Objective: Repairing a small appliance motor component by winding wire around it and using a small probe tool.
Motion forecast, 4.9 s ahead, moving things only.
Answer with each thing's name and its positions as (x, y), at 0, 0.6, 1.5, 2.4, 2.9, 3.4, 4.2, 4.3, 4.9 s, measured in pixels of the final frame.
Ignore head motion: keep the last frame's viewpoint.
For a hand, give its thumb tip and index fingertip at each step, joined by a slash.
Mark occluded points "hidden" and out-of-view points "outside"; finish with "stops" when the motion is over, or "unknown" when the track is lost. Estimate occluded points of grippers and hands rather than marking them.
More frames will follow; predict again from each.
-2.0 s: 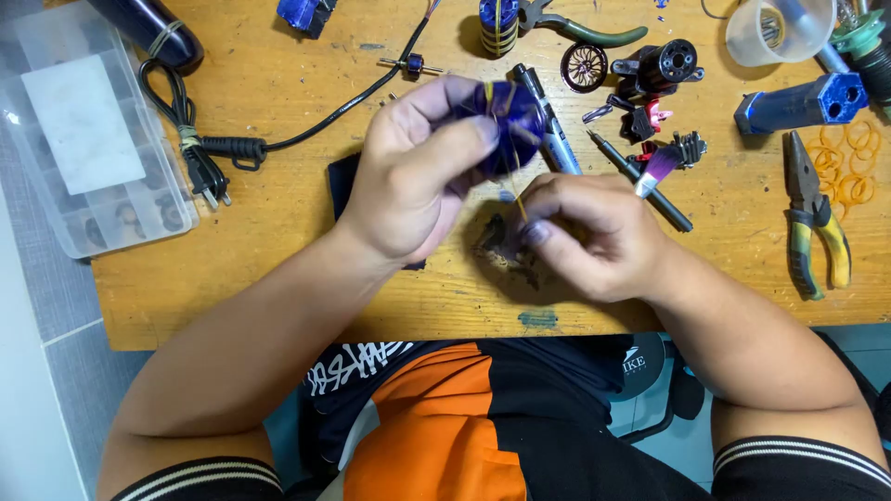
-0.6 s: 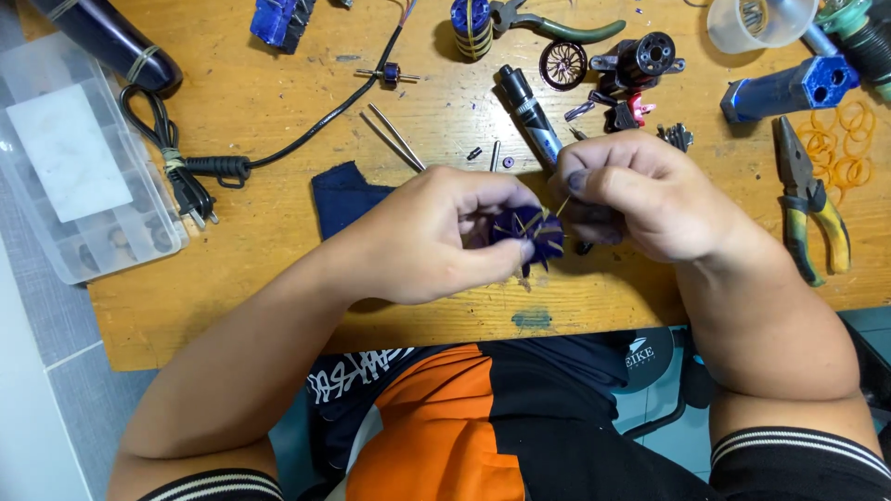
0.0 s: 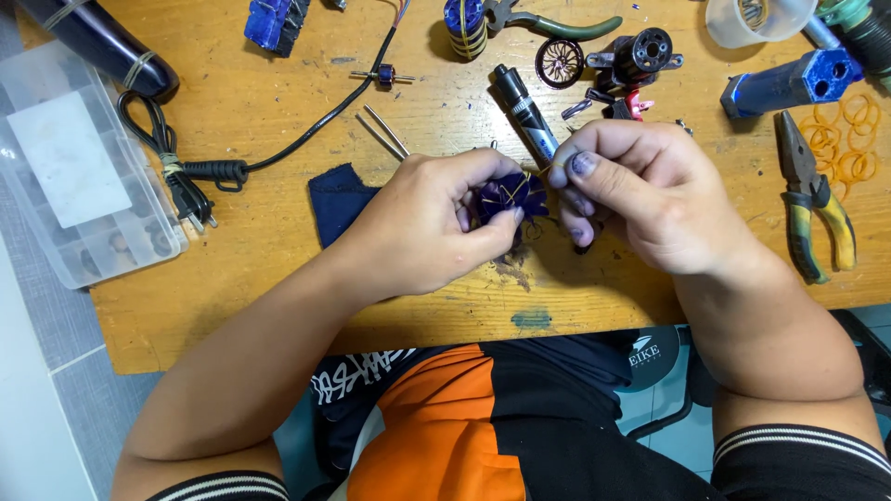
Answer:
dark blue finned rotor: (511, 202) (518, 218) (524, 236) (512, 216) (510, 214) (504, 198) (511, 163) stops
yellow rubber band: (537, 175) (536, 199) (536, 220) (521, 199) (522, 202) (518, 188) (526, 172) (522, 172) (512, 145)
left hand: (513, 218)/(522, 200) (516, 233)/(535, 214) (509, 241)/(534, 221) (506, 231)/(526, 202) (511, 230)/(518, 201) (508, 213)/(514, 184) (508, 182)/(507, 143) (512, 174)/(514, 144) (492, 173)/(517, 135)
right hand: (573, 161)/(552, 186) (566, 168)/(535, 173) (566, 210)/(547, 205) (580, 194)/(561, 200) (563, 184)/(544, 191) (548, 200)/(536, 194) (541, 209)/(531, 196) (535, 213)/(528, 197) (532, 207)/(533, 207)

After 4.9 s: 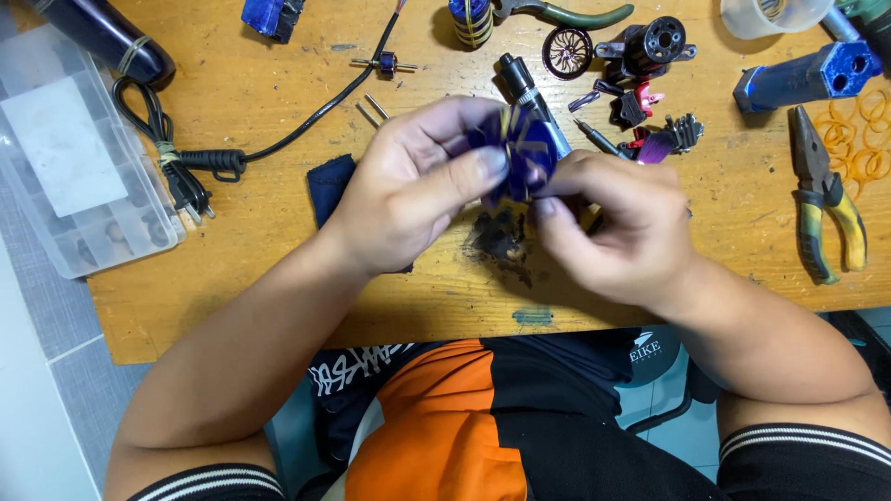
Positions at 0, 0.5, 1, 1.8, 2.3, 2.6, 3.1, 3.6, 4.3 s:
dark blue finned rotor: (512, 153) (530, 240) (524, 242) (524, 259) (524, 249) (520, 243) (488, 152) (491, 156) (478, 185)
yellow rubber band: (518, 136) (539, 226) (538, 231) (536, 250) (538, 242) (535, 232) (505, 231) (491, 249) (537, 236)
left hand: (497, 165)/(524, 126) (521, 248)/(546, 228) (514, 245)/(534, 228) (518, 262)/(536, 250) (522, 260)/(542, 239) (517, 256)/(537, 228) (472, 148)/(499, 129) (482, 144)/(511, 135) (465, 186)/(512, 148)
right hand: (537, 200)/(538, 201) (563, 232)/(567, 203) (556, 232)/(558, 215) (559, 259)/(558, 239) (566, 251)/(567, 230) (558, 240)/(563, 220) (507, 277)/(486, 271) (481, 303)/(509, 281) (575, 258)/(607, 274)

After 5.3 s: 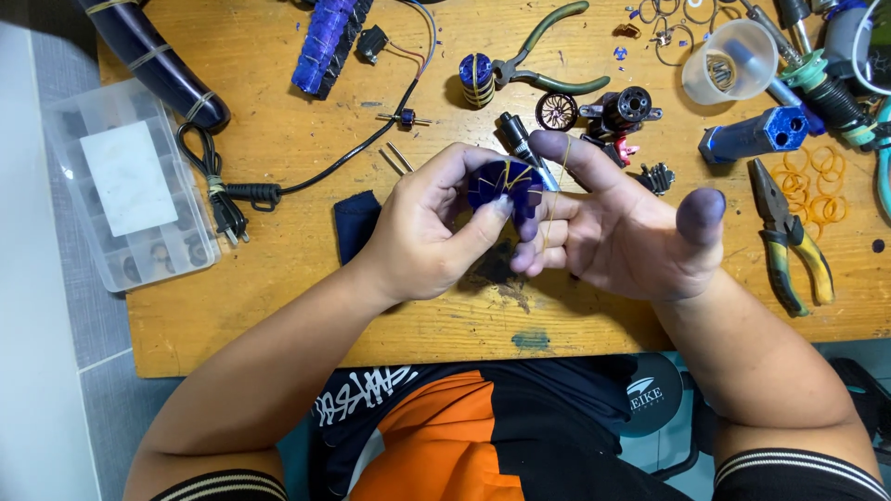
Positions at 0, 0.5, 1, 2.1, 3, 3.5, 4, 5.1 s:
dark blue finned rotor: (505, 191) (510, 194) (508, 206) (524, 224) (520, 238) (515, 228) (517, 237) (531, 236)
yellow rubber band: (554, 181) (545, 192) (554, 194) (558, 195) (555, 201) (551, 198) (554, 226) (547, 208)
left hand: (507, 204)/(510, 175) (506, 207)/(508, 182) (505, 212)/(500, 195) (505, 236)/(508, 225) (518, 252)/(541, 223) (517, 245)/(536, 211) (517, 246)/(536, 226) (505, 255)/(546, 190)
right hand: (712, 196)/(533, 143) (697, 222)/(517, 154) (733, 229)/(525, 180) (635, 195)/(579, 202) (633, 155)/(599, 168) (626, 158)/(586, 175) (615, 236)/(577, 217) (541, 268)/(537, 202)

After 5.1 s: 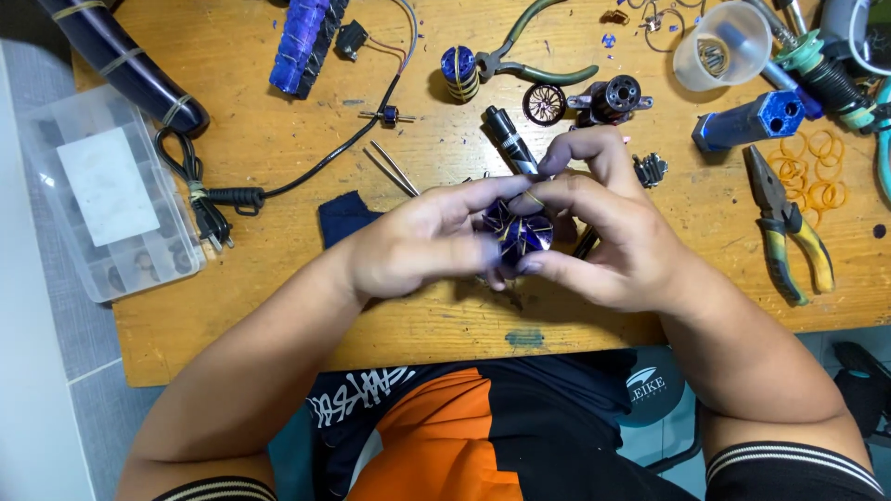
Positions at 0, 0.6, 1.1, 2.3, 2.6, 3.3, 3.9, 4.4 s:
dark blue finned rotor: (518, 232) (514, 228) (513, 207) (521, 217) (522, 206) (521, 193) stops
yellow rubber band: (533, 203) (536, 215) (541, 206) (547, 196) (551, 197) hidden hidden hidden
left hand: (491, 252)/(534, 184) (514, 261)/(539, 190) (518, 240)/(527, 169) (533, 248)/(536, 176) (529, 244)/(533, 174) (516, 238)/(511, 144) (509, 235)/(512, 152) (496, 224)/(509, 156)
right hand: (529, 265)/(523, 198) (546, 255)/(534, 232) (545, 233)/(533, 214) (561, 239)/(579, 189) (577, 236)/(598, 147) (555, 205)/(554, 152) (555, 190)/(538, 146) (558, 186)/(527, 151)

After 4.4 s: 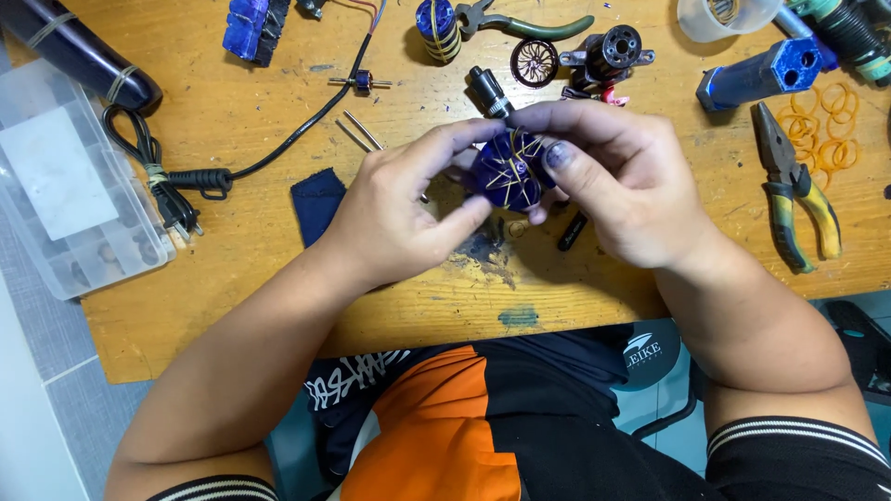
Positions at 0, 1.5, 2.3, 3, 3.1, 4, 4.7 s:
dark blue finned rotor: (511, 170) (506, 165) (501, 174) (511, 172) (513, 169) (509, 170) (513, 190)
left hand: (485, 201)/(497, 125) (485, 201)/(477, 103) (487, 211)/(493, 118) (492, 221)/(489, 125) (487, 217)/(490, 120) (477, 206)/(494, 127) (473, 213)/(510, 144)
right hand: (551, 158)/(516, 119) (528, 200)/(530, 119) (524, 209)/(528, 111) (533, 206)/(532, 121) (535, 205)/(536, 119) (530, 190)/(528, 124) (533, 224)/(539, 155)

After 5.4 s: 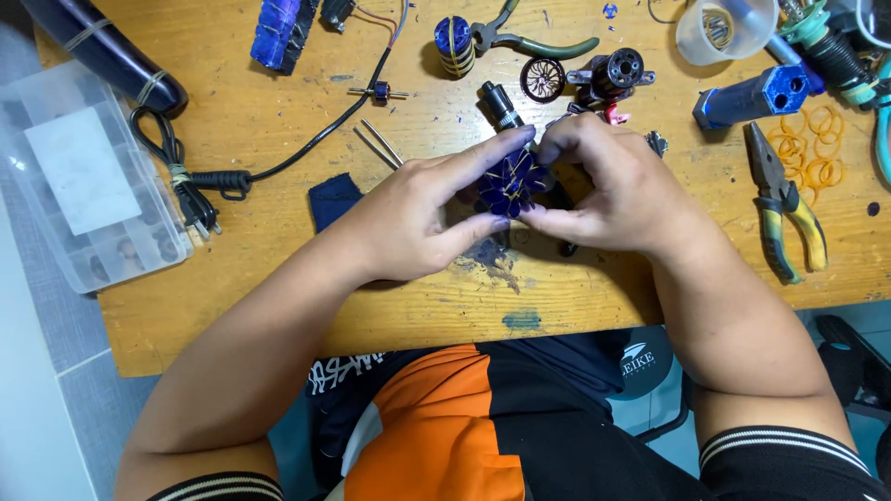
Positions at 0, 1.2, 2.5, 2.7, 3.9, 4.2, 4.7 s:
dark blue finned rotor: (511, 181) (522, 185) (520, 189) (521, 187) (523, 167) (510, 160) (505, 157)
left hand: (499, 226)/(522, 128) outside/(713, 487) outside/(717, 500) outside (510, 216)/(515, 133) (490, 196)/(505, 121) (501, 207)/(503, 118)
right hand: (522, 210)/(548, 157) (529, 215)/(552, 154) (524, 214)/(547, 155) (527, 215)/(549, 158) (507, 195)/(569, 154) (502, 201)/(549, 152) (508, 190)/(545, 146)

